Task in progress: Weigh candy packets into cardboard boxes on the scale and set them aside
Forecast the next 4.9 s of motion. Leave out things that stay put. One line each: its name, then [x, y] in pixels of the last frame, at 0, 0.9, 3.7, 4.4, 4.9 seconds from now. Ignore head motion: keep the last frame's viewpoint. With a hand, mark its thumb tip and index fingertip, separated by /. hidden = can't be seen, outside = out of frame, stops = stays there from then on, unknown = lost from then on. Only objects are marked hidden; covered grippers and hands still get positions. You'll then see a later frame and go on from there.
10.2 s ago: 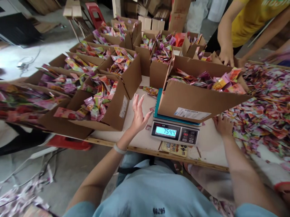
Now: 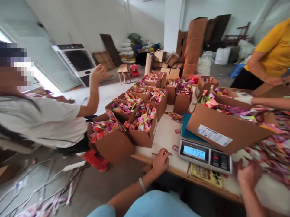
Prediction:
left hand: [164, 160]/[171, 156] [164, 154]/[170, 153] [140, 103]/[126, 98] [171, 150]/[170, 140] [170, 150]/[170, 140]

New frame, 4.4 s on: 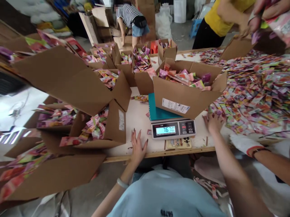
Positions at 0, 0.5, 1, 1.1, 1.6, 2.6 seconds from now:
pink candy packet: hidden hidden [285, 63] [289, 47] hidden hidden
left hand: [145, 140]/[141, 131] [145, 140]/[141, 131] [145, 140]/[141, 130] [145, 140]/[140, 130] [144, 132]/[139, 124] [147, 135]/[142, 127]
right hand: [205, 117]/[209, 114] [225, 115]/[221, 115] [280, 74]/[274, 72] outside [233, 65]/[238, 56] [252, 51]/[253, 54]

